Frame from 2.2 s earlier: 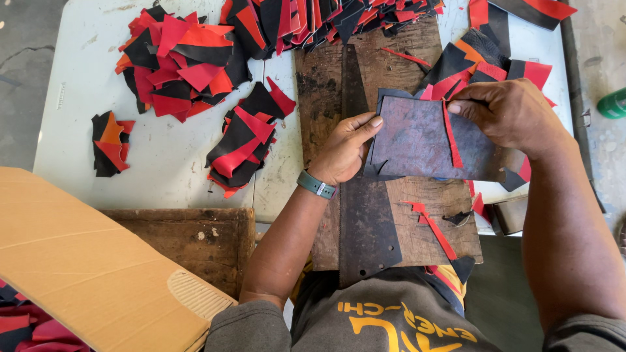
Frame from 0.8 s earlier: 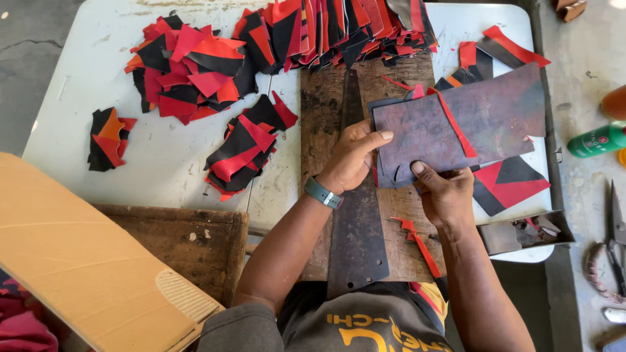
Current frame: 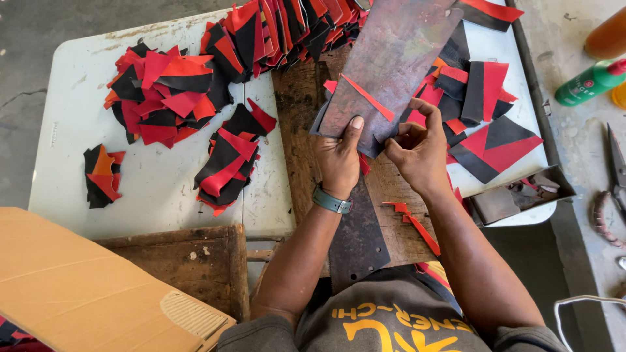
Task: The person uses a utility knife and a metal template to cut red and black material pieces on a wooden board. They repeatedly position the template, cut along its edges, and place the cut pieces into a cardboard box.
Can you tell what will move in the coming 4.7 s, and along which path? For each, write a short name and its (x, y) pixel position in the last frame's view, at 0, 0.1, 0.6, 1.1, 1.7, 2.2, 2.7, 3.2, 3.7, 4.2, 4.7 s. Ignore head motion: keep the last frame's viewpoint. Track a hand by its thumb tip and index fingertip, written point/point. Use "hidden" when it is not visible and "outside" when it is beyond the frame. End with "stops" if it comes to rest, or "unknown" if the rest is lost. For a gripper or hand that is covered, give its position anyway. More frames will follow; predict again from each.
rectangular metal template: (391, 64) (391, 66) (387, 74) (452, 105) stops
long dark saw blade: (352, 215) (352, 215) (352, 215) (352, 215) (352, 215) (359, 181) (327, 194) (315, 196) (320, 191) (323, 191) (324, 194)
black leather piece with red corner: (347, 132) (348, 134) (358, 143) (316, 133) (305, 137) (307, 143) (338, 135) (341, 141) stops
thin red leather strip: (369, 98) (368, 99) (366, 107) (447, 110) stops
left hand: (359, 119)/(356, 110) (358, 121)/(355, 111) (359, 127)/(356, 116) (313, 134)/(308, 128) (299, 138)/(295, 133) (295, 141)/(293, 135) (300, 135)/(287, 114) (323, 161)/(314, 135) stops
right hand: (389, 140)/(409, 104) (390, 140)/(411, 105) (436, 103)/(435, 84) (501, 155)/(519, 142) (397, 276)/(394, 250) (449, 235)/(436, 223) (394, 257)/(389, 239) (367, 282)/(363, 243) (367, 272)/(365, 232) stops

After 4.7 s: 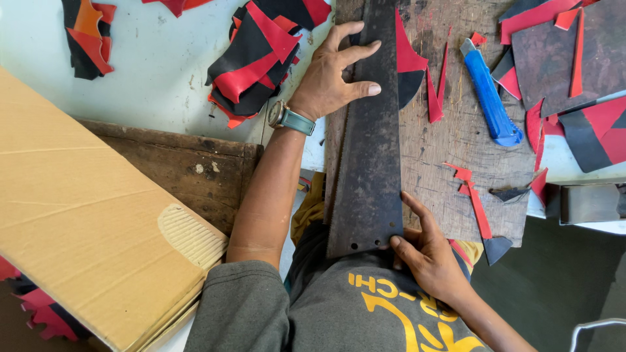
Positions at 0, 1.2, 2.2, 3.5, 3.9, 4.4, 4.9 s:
blue utility knife: (491, 95) (491, 95) (444, 61) (424, 142) (440, 85) (426, 61) (441, 171)
left hand: (380, 93)/(378, 46) (382, 89)/(382, 40) (375, 102)/(377, 15) (373, 98)/(373, 12) (373, 97)/(372, 15) (372, 96)/(370, 43) (378, 100)/(375, 18)
right hand: (395, 239)/(405, 194) (396, 235)/(408, 192) (431, 40)/(445, 31) (400, 108)/(421, 112) (412, 52)/(434, 57) (398, 35)/(419, 32) (409, 137)/(428, 136)

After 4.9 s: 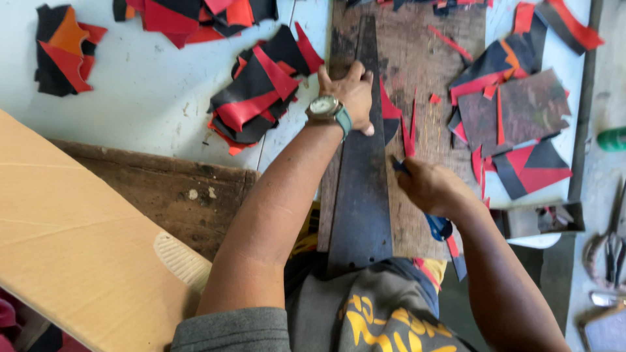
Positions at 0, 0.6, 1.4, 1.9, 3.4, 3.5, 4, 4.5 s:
rectangular metal template: (514, 111) (514, 111) (514, 111) (514, 111) (554, 102) (605, 86) (583, 101) (523, 87)
blue utility knife: (423, 198) (401, 107) (436, 198) (433, 191) (426, 204) stops
black leather piece with red corner: (389, 114) (389, 114) (387, 115) (337, 48) (421, 109) (426, 106) (420, 85) (439, 70)
thin red leather strip: (500, 116) (500, 116) (500, 116) (500, 116) (521, 112) (443, 189) stops
left hand: (371, 137)/(369, 74) (368, 133)/(365, 80) (359, 97)/(347, 73) (316, 9)/(307, 6) (407, 90)/(419, 90) (415, 85)/(426, 84) (410, 61)/(415, 67) (430, 55)/(445, 48)
right hand: (399, 168)/(412, 169) (381, 86)/(390, 81) (421, 182)/(434, 180) (409, 184)/(429, 174) (595, 96)/(612, 88) outside (612, 111)/(619, 102) (561, 100)/(573, 95)

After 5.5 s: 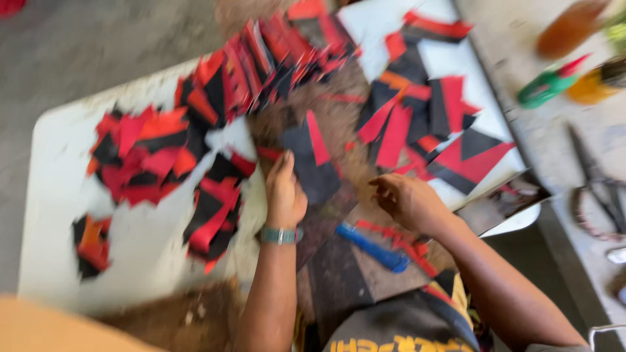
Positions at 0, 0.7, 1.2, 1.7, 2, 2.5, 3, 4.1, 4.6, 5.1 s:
black leather piece with red corner: (311, 158) (347, 157) (352, 157) (344, 155) (334, 150) (339, 153) (341, 157) (351, 171) (365, 166) (360, 169)
red and black rectangular leather piece: (391, 137) (391, 135) (393, 154) (404, 122) (371, 154) (372, 151) (409, 166) (391, 172) stops
left hand: (288, 155)/(294, 149) (327, 149)/(337, 146) (332, 149)/(341, 149) (322, 145)/(331, 139) (315, 140)/(326, 137) (317, 143)/(327, 145) (322, 150)/(331, 146) (343, 164)/(347, 157) (359, 157)/(353, 151) (348, 158)/(346, 158)
right hand: (381, 201)/(373, 185) (394, 135)/(409, 123) (403, 150)/(403, 129) (413, 138)/(426, 116) (385, 167)/(394, 156) (386, 166)/(393, 159) (418, 145)/(418, 132) (390, 142)/(390, 130) (409, 125)/(377, 134) (418, 126)/(377, 130)

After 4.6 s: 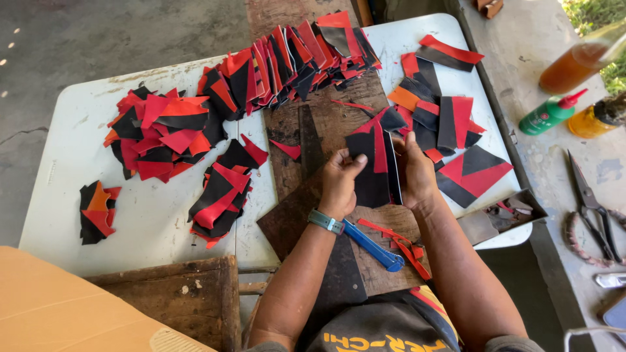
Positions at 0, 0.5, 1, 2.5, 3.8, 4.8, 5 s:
blue utility knife: (372, 245) (372, 245) (372, 245) (365, 230) (429, 176) (432, 185) (432, 185)
red and black rectangular leather piece: (393, 168) (394, 168) (401, 135) hidden hidden hidden hidden
red leather piece with black wedge: (219, 196) (219, 196) (219, 196) (219, 196) (232, 198) (277, 157) (268, 156)
left hand: (364, 157)/(359, 151) (354, 156)/(352, 156) (371, 160)/(359, 151) (283, 42)/(271, 47) (219, 200)/(202, 191) (266, 162)/(271, 158) (258, 161)/(260, 154)
right hand: (413, 133)/(383, 138) (422, 133)/(383, 133) (385, 145)/(384, 138) (375, 249)/(367, 215) (433, 191)/(440, 163) (335, 203)/(344, 143) (336, 197)/(343, 151)

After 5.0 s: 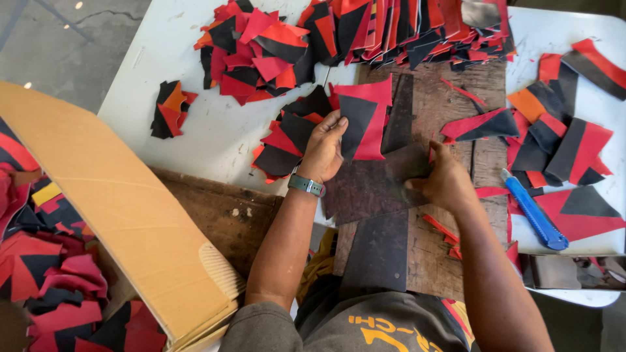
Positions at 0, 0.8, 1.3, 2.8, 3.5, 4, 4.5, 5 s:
rectangular metal template: (377, 184) (482, 149) (483, 150) (509, 156) (523, 162) (476, 161) (464, 163) (519, 141)
red leather piece with black wedge: (362, 117) (419, 139) (417, 140) (267, 54) stops
black leather piece with red center triangle: (284, 145) (284, 145) (284, 145) (292, 143) (325, 130) (412, 153) (407, 154) (380, 149)
left hand: (345, 119)/(350, 112) (397, 137)/(406, 128) (399, 140)/(408, 129) (288, 131)/(269, 113) (310, 118)/(303, 119) (395, 136)/(403, 129) (393, 136)/(401, 130) (362, 133)/(370, 127)
right hand: (408, 184)/(435, 140) (521, 161)/(526, 151) (521, 162)/(527, 151) (543, 179)/(560, 156) (554, 187)/(581, 162) (522, 174)/(539, 158) (504, 175)/(518, 161) (524, 265)/(520, 264)

